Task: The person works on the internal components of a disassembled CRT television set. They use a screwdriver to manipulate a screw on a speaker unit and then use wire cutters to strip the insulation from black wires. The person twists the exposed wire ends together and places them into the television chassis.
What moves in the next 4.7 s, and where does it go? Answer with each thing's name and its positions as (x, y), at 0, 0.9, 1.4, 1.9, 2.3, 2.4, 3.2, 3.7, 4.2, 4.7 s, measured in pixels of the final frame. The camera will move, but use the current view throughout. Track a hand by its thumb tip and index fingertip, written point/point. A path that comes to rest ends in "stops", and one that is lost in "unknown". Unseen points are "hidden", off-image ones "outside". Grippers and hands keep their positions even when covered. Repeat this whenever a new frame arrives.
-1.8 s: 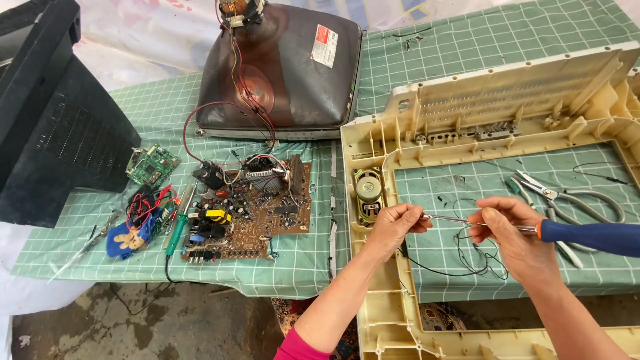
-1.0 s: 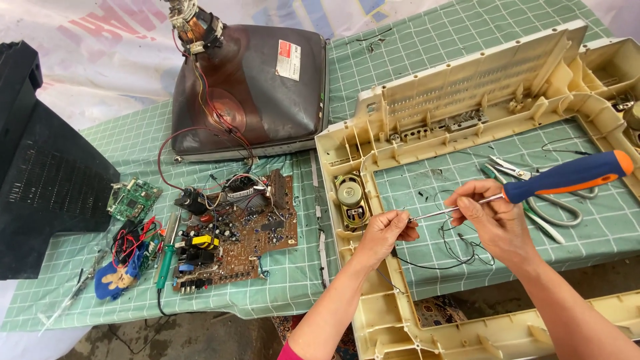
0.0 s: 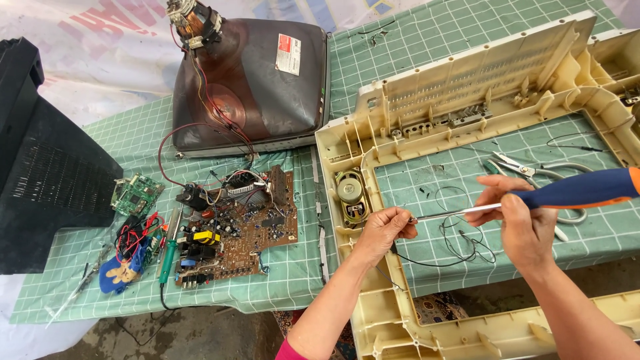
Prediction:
blue and orange screwdriver: (526, 199) (508, 197) (508, 187) (501, 188) (496, 192) (495, 192) (484, 196) (487, 191) (490, 191) (493, 191)
small metal screw: (413, 220) (398, 208) (398, 207) (395, 206) (392, 207) (391, 206) (382, 201) (383, 200) (383, 200) (382, 205)
left hand: (408, 215)/(414, 220) (391, 204)/(397, 209) (394, 204)/(400, 206) (389, 201)/(396, 212) (387, 201)/(393, 211) (385, 200)/(392, 212) (376, 198)/(386, 199) (375, 198)/(385, 199) (375, 197)/(386, 195) (349, 194)/(361, 184)
right hand: (504, 199)/(486, 180) (494, 205)/(482, 188) (496, 190)/(517, 155) (487, 197)/(502, 178) (482, 205)/(495, 186) (481, 205)/(494, 185) (482, 201)/(488, 171) (486, 192)/(488, 177) (491, 189)/(492, 175) (500, 187)/(502, 173)

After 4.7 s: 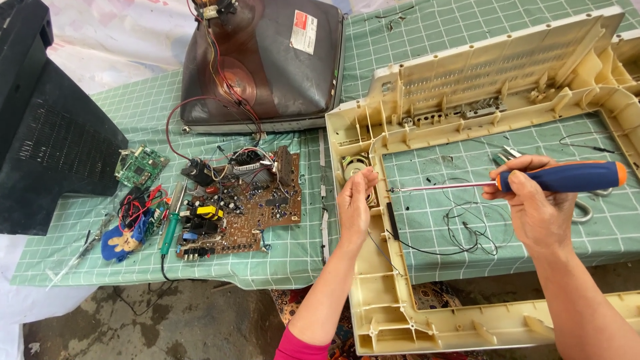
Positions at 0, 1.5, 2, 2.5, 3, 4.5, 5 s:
blue and orange screwdriver: (508, 181) (407, 170) (401, 168) (401, 167) (396, 168) (388, 168) (384, 168)
small metal screw: (392, 190) (361, 191) (360, 191) (361, 191) (363, 193) hidden hidden
left hand: (359, 177)/(371, 169) (351, 186)/(364, 173) (352, 187)/(364, 176) (354, 188)/(365, 176) (358, 188)/(367, 177) (389, 187)/(384, 189) (388, 187)/(385, 187)
right hand: (515, 178)/(519, 163) (402, 168)/(398, 167) (393, 167)/(392, 166) (393, 166)/(391, 166) (387, 169)/(389, 168) (377, 176)/(372, 142) (376, 169)/(373, 148)

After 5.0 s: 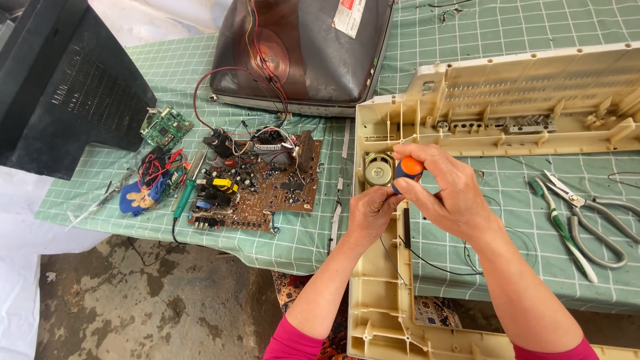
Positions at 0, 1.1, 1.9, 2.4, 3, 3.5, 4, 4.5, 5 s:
right hand: (394, 177)/(395, 155) (393, 178)/(411, 150) (400, 171)/(396, 144) (392, 172)/(398, 144) (390, 174)/(405, 138) (388, 177)/(410, 148) (386, 179)/(399, 148) (392, 176)/(397, 146) (391, 175)/(390, 136)

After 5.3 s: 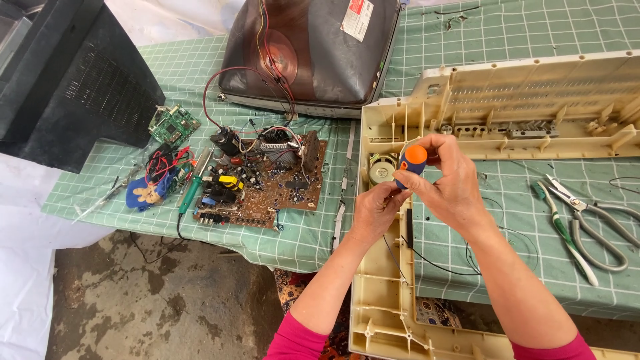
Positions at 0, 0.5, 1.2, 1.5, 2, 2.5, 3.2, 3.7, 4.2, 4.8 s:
right hand: (397, 173)/(418, 145) (401, 174)/(404, 144) (401, 174)/(409, 147) (394, 174)/(404, 144) (409, 180)/(408, 152) (406, 177)/(404, 145) (395, 178)/(409, 145) (401, 178)/(398, 147) (400, 177)/(402, 136) (398, 177)/(413, 141)

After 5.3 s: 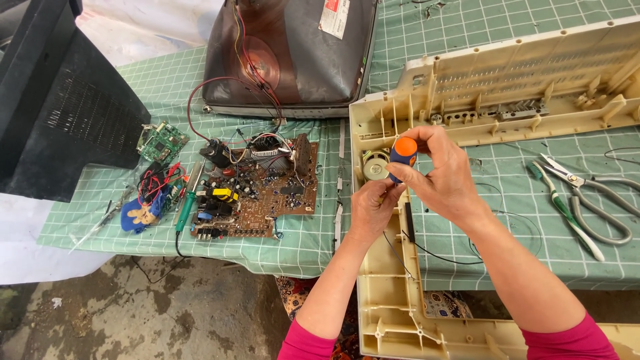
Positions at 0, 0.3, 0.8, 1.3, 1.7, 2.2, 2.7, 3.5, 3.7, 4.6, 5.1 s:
blue and orange screwdriver: (398, 166) (399, 169) (393, 173) (379, 175) (385, 173) (382, 177) (395, 172) (382, 182) (385, 180) (377, 190) (383, 180)
left hand: (402, 185)/(397, 188) (403, 187)/(398, 191) (398, 188)/(394, 194) (393, 190)/(386, 199) (393, 208)/(383, 188) (393, 199)/(388, 194) (394, 201)/(393, 197) (393, 202)/(390, 201) stops
right hand: (390, 167)/(406, 134) (391, 163)/(397, 134) (365, 157)/(381, 162) (355, 143)/(364, 154) (364, 141)/(373, 153) (359, 153)/(369, 165) (373, 165)/(366, 151) (369, 159)/(360, 167) (383, 166)/(365, 170) (356, 193)/(344, 192) (360, 149)/(357, 156)

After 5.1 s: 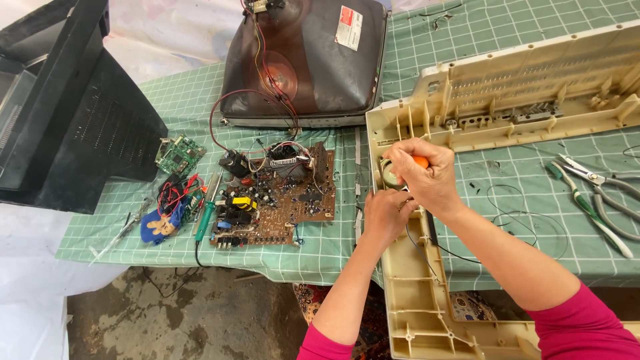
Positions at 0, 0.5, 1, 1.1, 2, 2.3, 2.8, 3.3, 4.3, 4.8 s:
right hand: (388, 149)/(385, 157) (392, 193)/(382, 202) (383, 181)/(372, 180) (394, 187)/(378, 188) (380, 166)/(376, 174) (379, 167)/(376, 171) (401, 150)/(397, 141) (388, 159)/(389, 157) (412, 187)/(421, 171) (417, 180)/(412, 165)

